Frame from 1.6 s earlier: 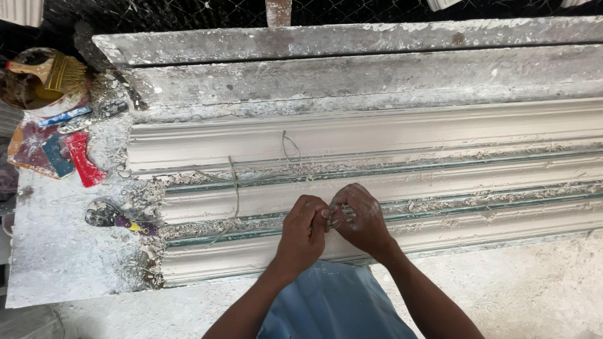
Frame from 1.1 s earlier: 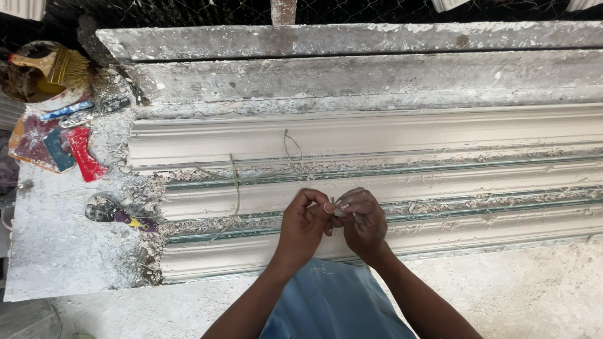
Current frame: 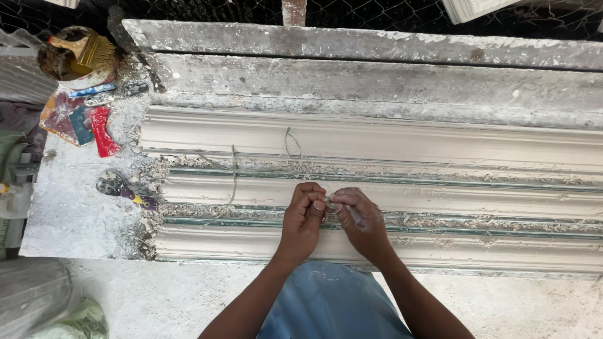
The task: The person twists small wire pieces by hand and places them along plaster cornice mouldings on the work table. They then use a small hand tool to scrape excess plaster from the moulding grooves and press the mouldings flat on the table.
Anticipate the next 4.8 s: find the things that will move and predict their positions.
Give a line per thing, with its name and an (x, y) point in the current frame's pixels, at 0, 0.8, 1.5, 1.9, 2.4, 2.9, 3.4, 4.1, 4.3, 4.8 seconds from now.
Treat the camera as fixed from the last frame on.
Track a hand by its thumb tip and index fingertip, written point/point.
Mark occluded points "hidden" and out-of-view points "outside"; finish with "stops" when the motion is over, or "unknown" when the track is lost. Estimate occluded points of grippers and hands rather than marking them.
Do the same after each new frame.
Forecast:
thin greenish wire piece: (330, 203) (365, 199) (365, 202) (377, 217) (362, 204) (383, 209) (392, 220) (353, 200) (375, 214) (334, 206)
left hand: (322, 201)/(327, 204) (354, 196)/(350, 196) (348, 203)/(352, 203) (358, 216)/(352, 228) (340, 199)/(346, 195) (363, 208)/(369, 201) (370, 221)/(379, 232) (327, 186)/(333, 182) (357, 222)/(367, 229) (324, 181)/(318, 184)
right hand: (334, 208)/(334, 200) (359, 194)/(360, 196) (360, 200)/(356, 185) (378, 207)/(378, 217) (372, 210)/(368, 209) (387, 200)/(390, 200) (390, 197)/(393, 197) (366, 203)/(372, 202) (377, 194)/(381, 192) (348, 215)/(357, 213)

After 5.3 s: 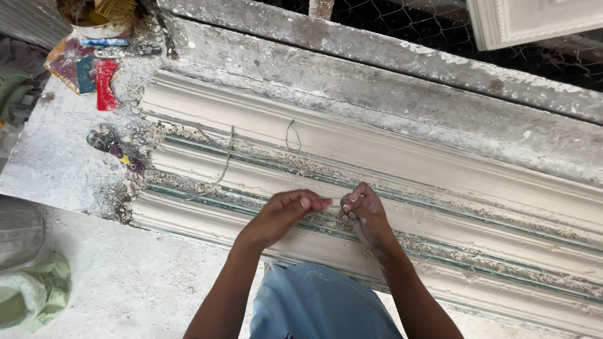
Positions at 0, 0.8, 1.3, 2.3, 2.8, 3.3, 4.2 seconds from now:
thin greenish wire piece: (335, 202) (300, 210) (253, 226) (297, 138) stops
thin greenish wire piece: (220, 180) (220, 180) (220, 180) (220, 180) (221, 161) (179, 204) (253, 274)
left hand: (314, 205)/(320, 210) (291, 209)/(286, 208) (259, 238)/(268, 239) (301, 153)/(305, 151) (251, 172)/(247, 160) (215, 201)/(214, 198) (271, 244)/(277, 231)
right hand: (351, 196)/(355, 198) (321, 194)/(324, 196) (278, 187)/(282, 189) (352, 175)/(349, 179) (280, 163)/(284, 145) (259, 151)/(263, 148) (269, 178)/(271, 188)

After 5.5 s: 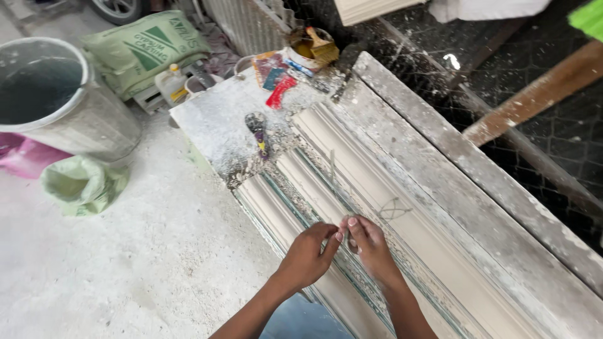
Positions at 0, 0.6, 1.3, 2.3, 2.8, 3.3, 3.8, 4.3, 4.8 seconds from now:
thin greenish wire piece: (343, 233) (334, 239) (347, 225) (344, 271) (318, 241) (329, 229) stops
left hand: (339, 236)/(339, 232) (313, 240)/(324, 236) (330, 248)/(328, 248) (331, 285)/(341, 281) (314, 236)/(317, 241) (323, 225)/(323, 229) (326, 227)/(329, 220) (326, 227)/(329, 227) (326, 225)/(325, 226)
right hand: (349, 222)/(340, 231) (356, 244)/(346, 236) (342, 231)/(333, 227) (338, 286)/(334, 285) (319, 236)/(323, 233) (331, 231)/(336, 227) (337, 226)/(338, 222) (336, 228)/(333, 221) (330, 227)/(332, 224)

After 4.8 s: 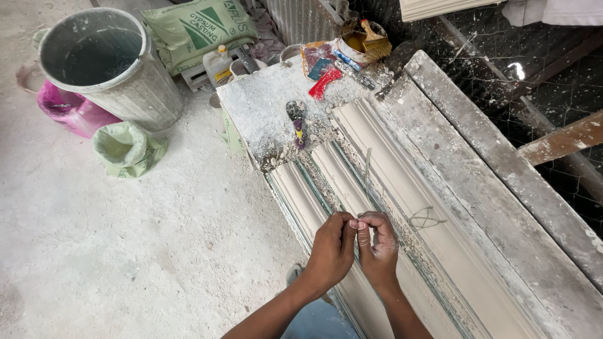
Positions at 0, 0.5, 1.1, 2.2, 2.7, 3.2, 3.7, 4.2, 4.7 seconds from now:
thin greenish wire piece: (358, 222) (354, 226) (362, 233) (318, 243) (318, 261) (353, 296) (338, 280) (380, 306) (386, 283)
left hand: (356, 223)/(354, 223) (355, 228)/(355, 222) (356, 231)/(362, 235) (312, 256)/(328, 257) (302, 250)/(313, 250) (346, 297)/(344, 302) (324, 264)/(330, 257) (370, 311)/(368, 311) (375, 274)/(370, 272)
right hand: (358, 225)/(360, 223) (362, 226)/(363, 223) (362, 236)/(356, 231) (334, 224)/(328, 218) (342, 260)/(348, 263) (368, 273)/(370, 273) (360, 275)/(365, 278) (394, 286)/(397, 288) (401, 283)/(404, 285)

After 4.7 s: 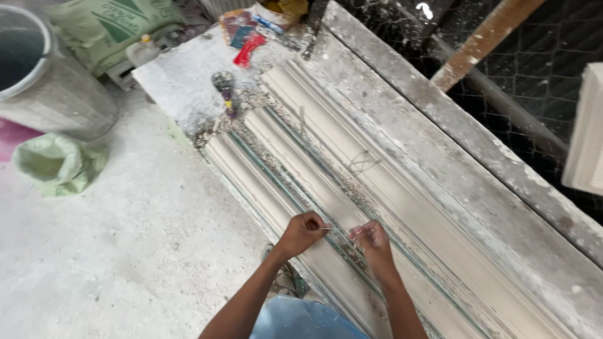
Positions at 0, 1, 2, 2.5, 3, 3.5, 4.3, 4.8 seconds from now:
thin greenish wire piece: (337, 230) (367, 166) stops
thin greenish wire piece: (301, 123) (301, 136) (347, 207) (352, 207) (324, 214) (314, 227) (363, 208) (365, 230)
left hand: (330, 228)/(326, 227) (307, 172)/(310, 170) (337, 217)/(340, 220) (342, 221)/(344, 224) (310, 223)/(314, 208) (299, 228)/(305, 224) (347, 231)/(349, 227) (353, 256)/(362, 249)
right hand: (356, 229)/(358, 231) (393, 246)/(387, 239) (351, 206)/(337, 210) (351, 210)/(332, 212) (327, 214)/(319, 223) (331, 223)/(321, 219) (354, 217)/(345, 212) (355, 244)/(348, 240)

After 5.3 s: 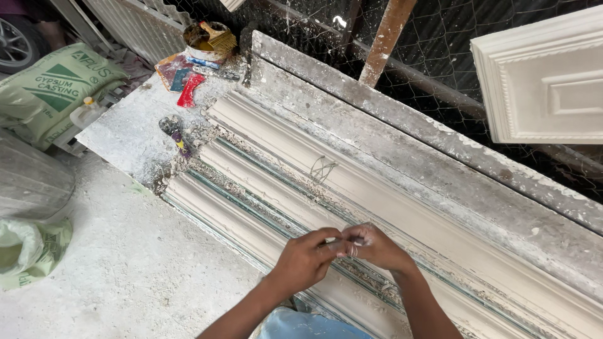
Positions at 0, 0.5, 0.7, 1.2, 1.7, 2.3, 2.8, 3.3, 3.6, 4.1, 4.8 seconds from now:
thin greenish wire piece: (337, 240) (328, 219) (328, 222) (323, 222) (310, 221) (299, 225) (272, 225) (278, 230) (286, 223) (285, 241) (281, 227)
left hand: (332, 252)/(344, 248) (323, 216)/(329, 221) (325, 215)/(329, 221) (318, 221)/(323, 221) (307, 227)/(309, 221) (293, 224)/(298, 225) (272, 224)/(274, 223) (276, 234)/(274, 225) (280, 232)/(275, 227) (280, 246)/(281, 255) (264, 230)/(274, 229)
right hand: (340, 251)/(337, 250) (329, 225)/(330, 218) (330, 224)/(334, 218) (324, 222)/(329, 219) (315, 221)/(313, 218) (300, 231)/(298, 220) (276, 228)/(275, 225) (283, 230)/(282, 226) (298, 217)/(295, 213) (293, 234)/(298, 243) (307, 218)/(304, 216)

